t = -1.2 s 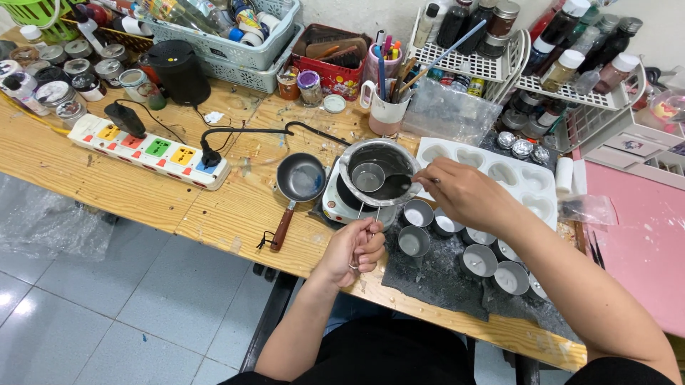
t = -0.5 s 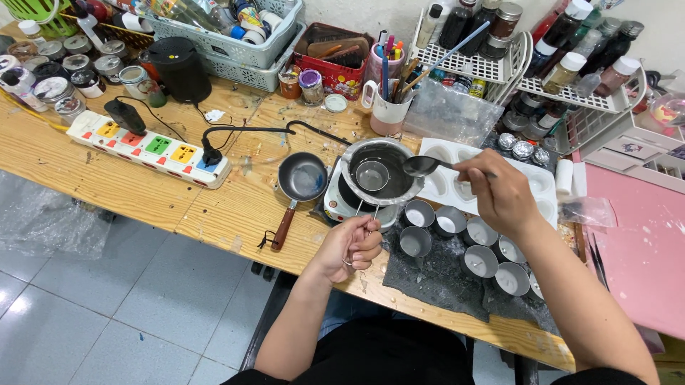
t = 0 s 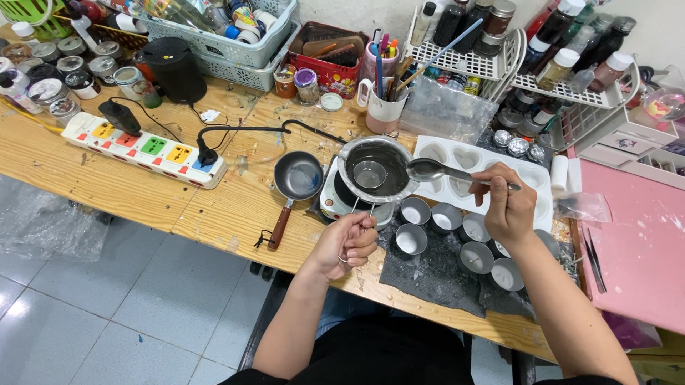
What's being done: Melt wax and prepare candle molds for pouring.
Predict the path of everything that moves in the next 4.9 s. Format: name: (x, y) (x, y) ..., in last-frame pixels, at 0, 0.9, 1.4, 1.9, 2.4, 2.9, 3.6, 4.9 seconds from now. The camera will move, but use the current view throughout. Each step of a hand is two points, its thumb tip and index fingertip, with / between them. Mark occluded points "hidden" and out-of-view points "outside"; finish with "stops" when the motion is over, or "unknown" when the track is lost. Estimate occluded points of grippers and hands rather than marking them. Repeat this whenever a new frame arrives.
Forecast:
metal spoon: (455, 174) (453, 177) (449, 171) (431, 185) (451, 152) (411, 159) (382, 153) (388, 157)
left hand: (362, 211)/(363, 226) (364, 211)/(366, 227) (366, 213)/(367, 227) (379, 217)/(384, 231) (353, 219)/(361, 218) (312, 165)/(314, 164) (315, 154)/(317, 150) (314, 160)/(319, 156)
right hand: (495, 177)/(477, 175) (496, 183)/(477, 182) (493, 168)/(473, 172) (452, 195)/(443, 192) (476, 160)/(466, 157) (413, 153)/(419, 150) (387, 150)/(385, 147) (395, 152)/(390, 147)

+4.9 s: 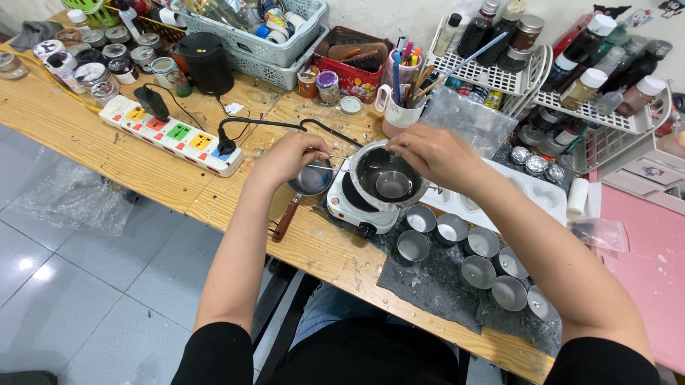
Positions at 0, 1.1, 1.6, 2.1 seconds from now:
metal spoon: (392, 157) (406, 148) (407, 163) (392, 177)
left hand: (322, 155)/(328, 152) (323, 177)/(324, 176) (354, 232)/(359, 228) (382, 238)/(396, 233)
right hand: (399, 153)/(394, 148) (425, 141)/(420, 142) (421, 164)/(420, 160) (403, 173)/(399, 171)

